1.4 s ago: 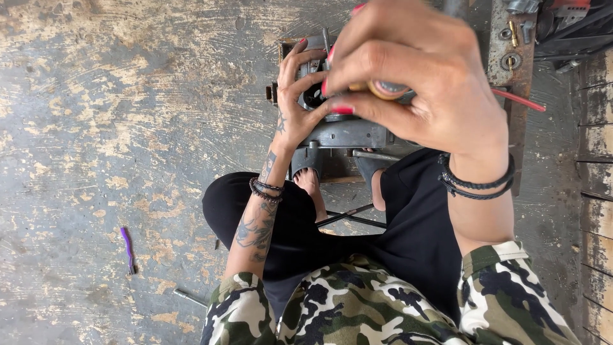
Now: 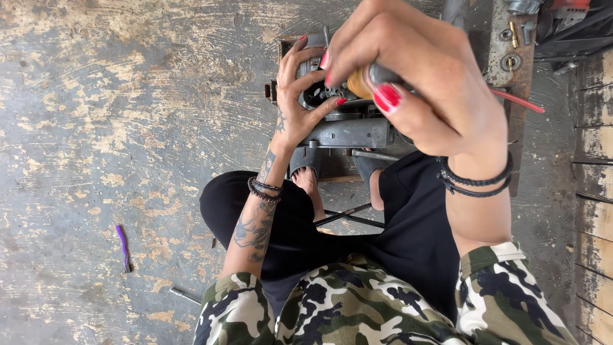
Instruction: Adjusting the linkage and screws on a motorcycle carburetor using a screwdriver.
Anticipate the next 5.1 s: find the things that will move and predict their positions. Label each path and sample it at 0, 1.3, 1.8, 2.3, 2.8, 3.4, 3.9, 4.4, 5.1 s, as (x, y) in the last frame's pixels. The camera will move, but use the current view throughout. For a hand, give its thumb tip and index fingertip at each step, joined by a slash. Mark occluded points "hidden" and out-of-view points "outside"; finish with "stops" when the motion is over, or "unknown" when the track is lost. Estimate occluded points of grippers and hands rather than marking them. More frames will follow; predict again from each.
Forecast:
screwdriver with amber wooden handle: (364, 82) (386, 52) (369, 53) (381, 93) (385, 55) (373, 66) (372, 48) (390, 60) (382, 56)
right hand: (382, 77)/(335, 83) (341, 47)/(352, 36) (379, 40)/(343, 27) (359, 103)/(365, 108) (340, 60)/(354, 51) (331, 72)/(360, 57) (383, 53)/(349, 15) (351, 38)/(368, 45) (339, 61)/(362, 46)

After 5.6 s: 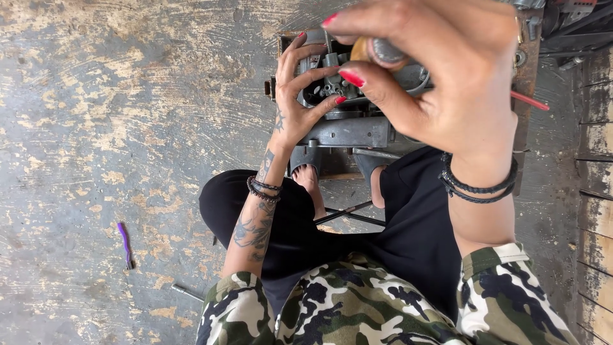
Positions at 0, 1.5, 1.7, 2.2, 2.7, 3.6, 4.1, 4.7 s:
screwdriver with amber wooden handle: (372, 52) (366, 56) (360, 52) (370, 60) (380, 69) (382, 55) (369, 81) (370, 96)
left hand: (342, 97)/(338, 69) (341, 94)/(335, 66) (341, 96)/(334, 73) (344, 97)/(332, 74) (343, 97)/(340, 68) (343, 80)/(325, 102) (335, 76)/(323, 101) (352, 93)/(341, 67)
right hand: (343, 43)/(333, 33) (342, 50)/(327, 49) (330, 30)/(339, 42) (357, 92)/(332, 103) (396, 51)/(360, 77) (345, 46)/(341, 91) (350, 58)/(322, 84) (366, 92)/(368, 133)

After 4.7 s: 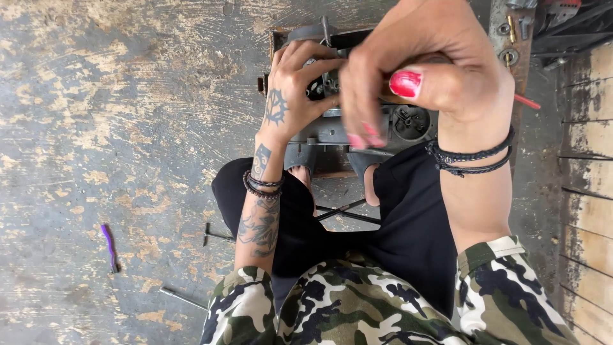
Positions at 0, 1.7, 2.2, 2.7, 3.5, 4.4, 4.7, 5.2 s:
screwdriver with amber wooden handle: (388, 91) hidden (505, 12) (506, 21) (508, 19) (498, 16) stops
left hand: (353, 90)/(342, 63) (331, 142)/(335, 127) (337, 135)/(339, 130) (342, 145)/(345, 134) (315, 81)/(323, 78) (331, 74)/(332, 75) (329, 79)/(334, 79) (330, 79)/(341, 63)

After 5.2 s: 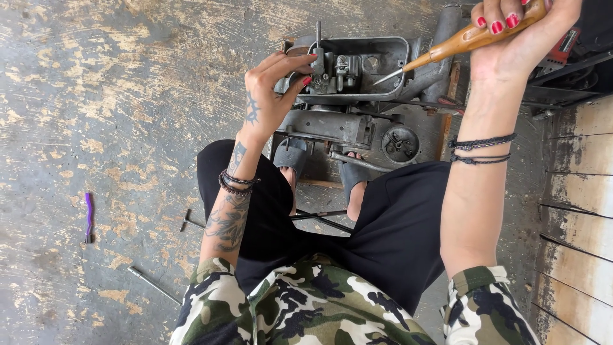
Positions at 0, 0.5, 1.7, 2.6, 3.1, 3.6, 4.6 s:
screwdriver with amber wooden handle: (460, 42) (475, 48) (316, 68) (314, 62) (317, 63) (308, 55) (314, 52)
left hand: (308, 73)/(316, 59) (310, 78)/(310, 64) (312, 78)/(309, 68) (310, 76)/(307, 63) (312, 77)/(309, 65) (312, 77)/(308, 65) (312, 80)/(309, 72)
right hand: outside/(527, 23) outside/(575, 46) (355, 57)/(371, 71) (360, 34)/(375, 66) (364, 37)/(381, 68) (360, 52)/(366, 52) (361, 5)/(384, 48)

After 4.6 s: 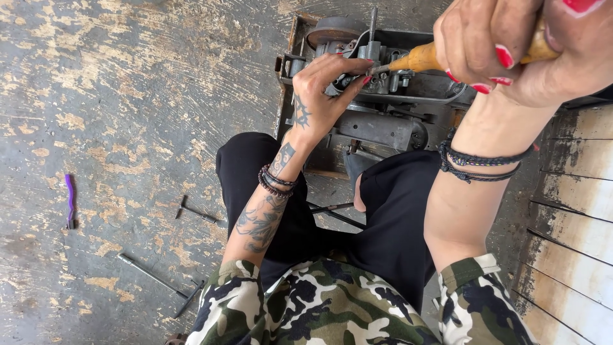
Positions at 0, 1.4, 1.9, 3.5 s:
screwdriver with amber wooden handle: (433, 57) (429, 63) (457, 68) (450, 59)
left hand: (370, 73)/(371, 65) (369, 69)/(364, 75) (369, 70)/(364, 75) (378, 75)/(374, 58)
right hand: (566, 15)/(514, 58) (509, 85)/(515, 73) (574, 101)/(568, 102) (466, 46)/(416, 66)

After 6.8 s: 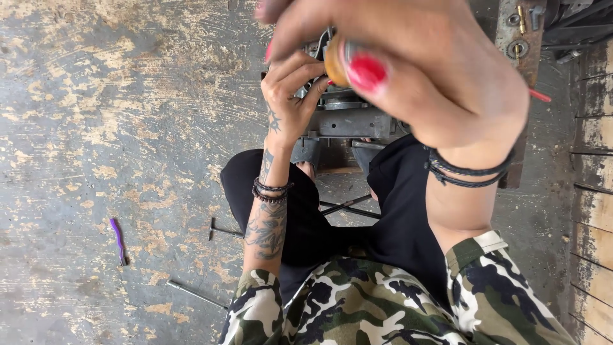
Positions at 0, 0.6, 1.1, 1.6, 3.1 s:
screwdriver with amber wooden handle: (339, 61) (324, 63) (309, 46) (354, 20) (354, 45)
left hand: (333, 72)/(329, 72) (330, 70)/(324, 72) (320, 64)/(318, 70) (365, 66)/(340, 30) (343, 72)/(346, 29)
right hand: (363, 53)/(279, 56) (369, 76)/(263, 58) (324, 45)/(252, 40) (294, 31)/(334, 15) (365, 53)/outside

